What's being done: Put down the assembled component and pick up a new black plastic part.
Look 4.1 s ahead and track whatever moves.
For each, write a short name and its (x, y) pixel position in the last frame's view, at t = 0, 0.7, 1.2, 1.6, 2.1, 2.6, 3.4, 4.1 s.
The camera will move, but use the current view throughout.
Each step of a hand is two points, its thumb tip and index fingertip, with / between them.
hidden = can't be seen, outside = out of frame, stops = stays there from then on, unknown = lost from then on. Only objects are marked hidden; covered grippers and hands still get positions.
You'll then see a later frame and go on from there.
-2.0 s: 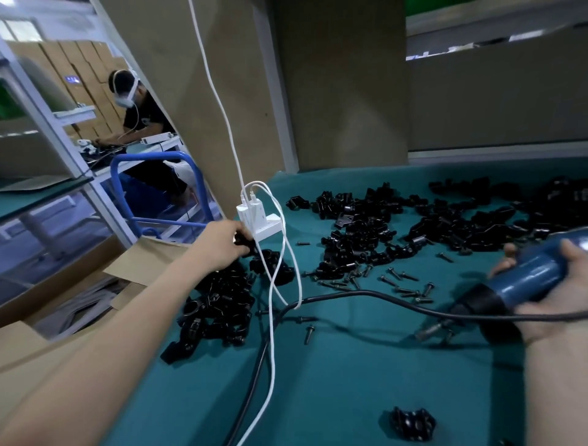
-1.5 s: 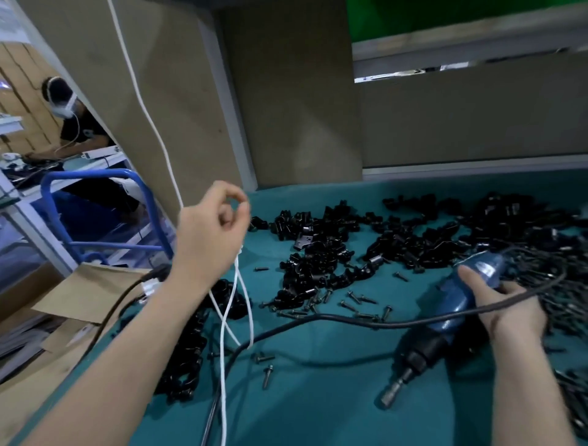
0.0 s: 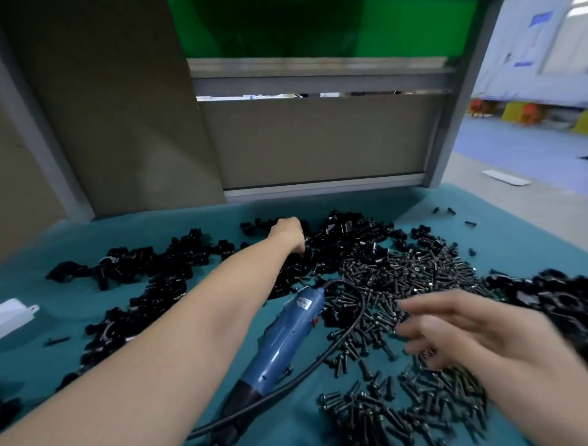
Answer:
black plastic clamp body: hidden (307, 363) (300, 400) (298, 397) (290, 397) (285, 401) (308, 429) (300, 445)
small black plastic clamp half: hidden (354, 337) (347, 351) (335, 364) (306, 377) (301, 380) (308, 419) (298, 435)
left hand: (304, 250)/(297, 233) (332, 359)/(343, 346) (332, 418)/(316, 366) (327, 412)/(317, 361) (305, 397)/(308, 350) (302, 401)/(309, 360) (313, 444)/(306, 410) outside/(305, 430)
right hand: (399, 314)/(381, 299) (337, 340)/(335, 344) (331, 367)/(313, 351) (332, 366)/(310, 372) (311, 420)/(302, 375) (309, 422)/(294, 377) (310, 412)/(308, 425) (305, 433)/(304, 429)

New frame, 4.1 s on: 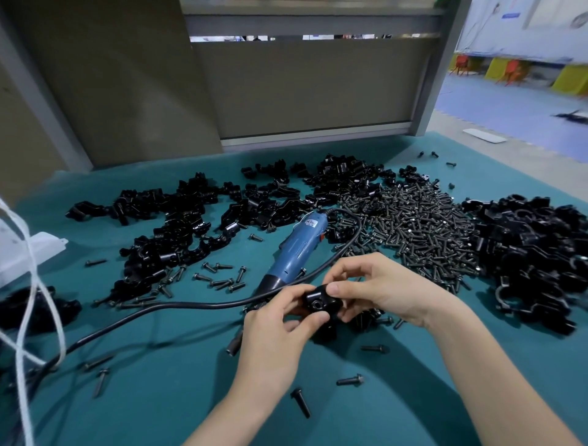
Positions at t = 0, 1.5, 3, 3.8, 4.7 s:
dark metal screw: hidden hidden (346, 247) (343, 283) (351, 285)
right hand: (325, 291)/(323, 293) (328, 286)/(313, 288) (354, 242)/(345, 240) (348, 281)/(344, 274) (362, 270)/(360, 265)

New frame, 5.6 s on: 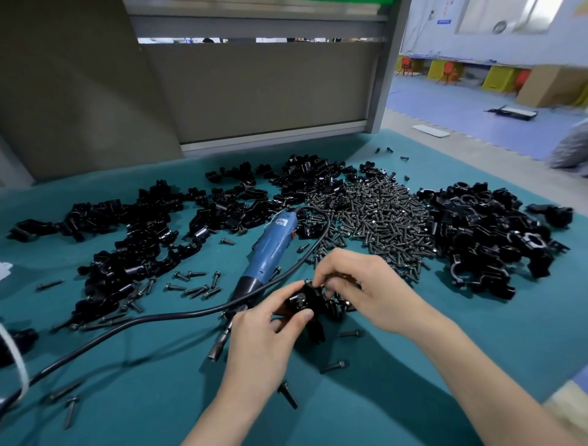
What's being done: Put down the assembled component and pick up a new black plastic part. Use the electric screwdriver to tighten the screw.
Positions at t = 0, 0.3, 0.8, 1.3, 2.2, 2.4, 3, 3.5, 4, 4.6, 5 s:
blue electric screwdriver: (263, 262) (263, 262) (263, 262) (263, 262) (263, 262) (263, 262) (263, 262) (263, 262) (259, 261) (309, 200) (302, 190)
black plastic clamp body: (305, 302) (306, 301) (305, 299) (303, 298) (309, 301) (311, 304) (273, 272) (187, 292) (151, 295) (152, 299) (173, 302)
dark metal screw: hidden hidden hidden (314, 279) (314, 280) (310, 284) (293, 257) hidden hidden hidden hidden
left hand: (310, 311)/(312, 279) (311, 311)/(311, 277) (309, 312)/(309, 284) (311, 309)/(306, 278) (314, 312)/(313, 280) (314, 315)/(311, 282) (286, 282)/(267, 237) (202, 274)/(206, 270) (164, 286)/(172, 276) (168, 292)/(178, 283) (199, 297)/(200, 296)
right hand: (333, 280)/(318, 284) (349, 254)/(330, 237) (363, 237)/(364, 232) (318, 276)/(315, 269) (312, 277)/(317, 274) (308, 282)/(313, 288) (289, 249)/(274, 271) (202, 248)/(218, 266) (242, 251)/(289, 238) (308, 181)/(320, 195) (307, 149)/(301, 148)

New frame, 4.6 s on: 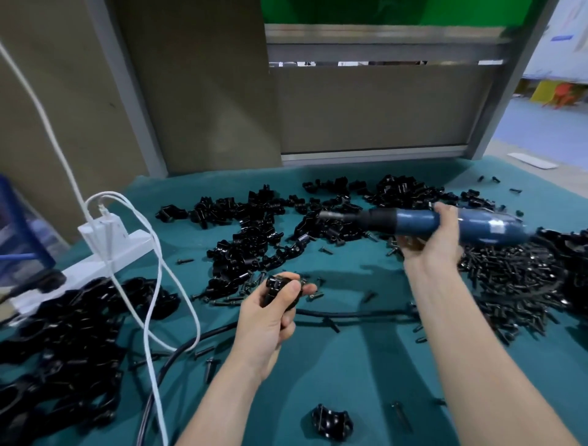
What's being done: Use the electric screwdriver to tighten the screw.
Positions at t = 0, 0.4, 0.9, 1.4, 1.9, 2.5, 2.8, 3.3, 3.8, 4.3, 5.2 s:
blue electric screwdriver: (427, 223) (431, 213) (399, 214) (404, 202) (411, 198) (411, 193) (407, 191) (404, 190) (401, 189) (431, 194) (429, 197)
black plastic clamp body: (278, 291) (293, 297) (295, 300) (297, 302) (301, 310) (302, 309) (299, 308) (299, 308) (297, 309) (306, 311) (300, 307)
left hand: (297, 287)/(297, 281) (314, 298)/(318, 297) (316, 304)/(318, 300) (316, 306)/(319, 304) (320, 311)/(316, 317) (322, 311)/(315, 319) (320, 310)/(312, 315) (319, 314)/(311, 315) (317, 311)/(309, 313) (334, 318)/(322, 311) (313, 297)/(308, 300)
right hand: (427, 205)/(434, 220) (440, 175)/(433, 172) (397, 176)/(399, 180) (404, 165)/(405, 162) (415, 163)/(403, 154) (410, 163)/(399, 151) (403, 163)/(391, 150) (398, 163)/(387, 149) (392, 166)/(383, 150) (440, 165)/(417, 149) (436, 168)/(419, 156)

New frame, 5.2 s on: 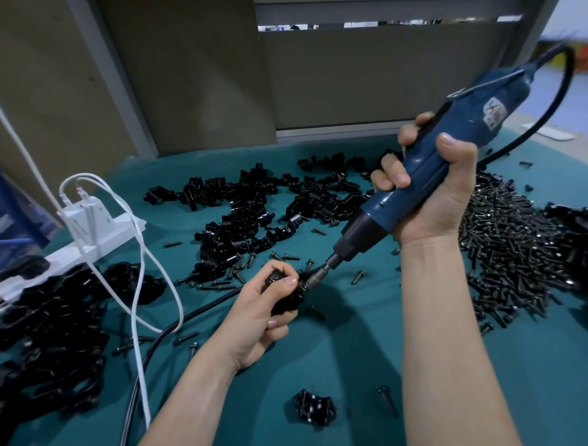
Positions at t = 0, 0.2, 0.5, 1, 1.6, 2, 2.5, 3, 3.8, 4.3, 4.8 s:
blue electric screwdriver: (420, 172) (415, 171) (420, 172) (412, 163) (403, 165) (400, 169) (396, 170) (402, 174) (419, 211) (410, 213) (411, 216)
black plastic clamp body: (285, 292) (284, 293) (290, 296) (287, 293) (286, 293) (286, 292) (286, 295) (288, 295) (289, 319) (296, 314) (300, 304)
left hand: (298, 281)/(293, 284) (298, 283)/(294, 287) (309, 288)/(300, 290) (299, 286)/(296, 286) (297, 287)/(294, 285) (298, 287)/(293, 286) (297, 287)/(293, 286) (299, 288)/(295, 288) (303, 310)/(333, 302) (307, 293)/(316, 292) (299, 278)/(331, 281)
right hand: (430, 138)/(412, 124) (414, 140)/(405, 124) (427, 138)/(400, 123) (409, 136)/(387, 123) (398, 137)/(385, 122) (396, 141)/(380, 126) (396, 140)/(372, 127) (400, 147)/(379, 130) (440, 171)/(425, 157) (434, 174)/(418, 164) (436, 188)/(421, 182)

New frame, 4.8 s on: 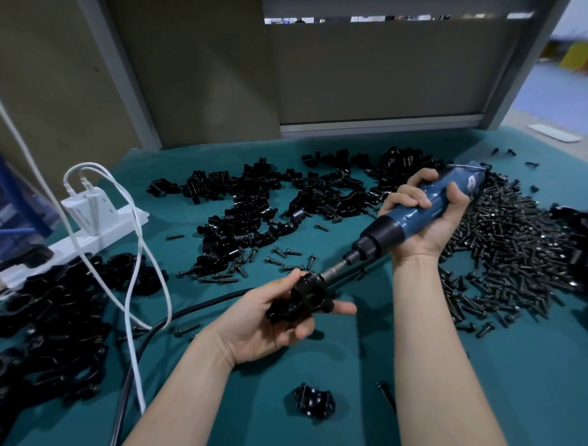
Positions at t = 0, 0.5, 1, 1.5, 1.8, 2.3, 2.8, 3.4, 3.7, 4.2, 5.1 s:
blue electric screwdriver: (415, 213) (420, 215) (412, 209) (395, 184) (405, 192) (399, 195) (399, 200) (397, 202) (397, 201) (397, 198) (391, 202)
black plastic clamp body: (301, 299) (294, 278) (275, 281) (278, 277) (284, 279) (290, 286) (293, 288) (297, 291) (300, 290) (297, 292) (298, 297)
left hand: (302, 273)/(333, 276) (292, 280)/(311, 266) (277, 262)/(307, 258) (276, 257)/(294, 254) (278, 249)/(305, 263) (283, 252)/(313, 277) (288, 254)/(315, 276) (293, 259)/(315, 281) (298, 262)/(314, 281) (292, 260)/(314, 286) (295, 266)/(315, 295)
right hand: (441, 186)/(426, 179) (447, 185)/(432, 179) (436, 176)/(421, 170) (413, 142)/(409, 143) (422, 151)/(416, 153) (408, 161)/(403, 162) (412, 166)/(407, 165) (405, 168)/(402, 168) (403, 165)/(400, 169) (425, 167)/(404, 155) (416, 168)/(401, 150)

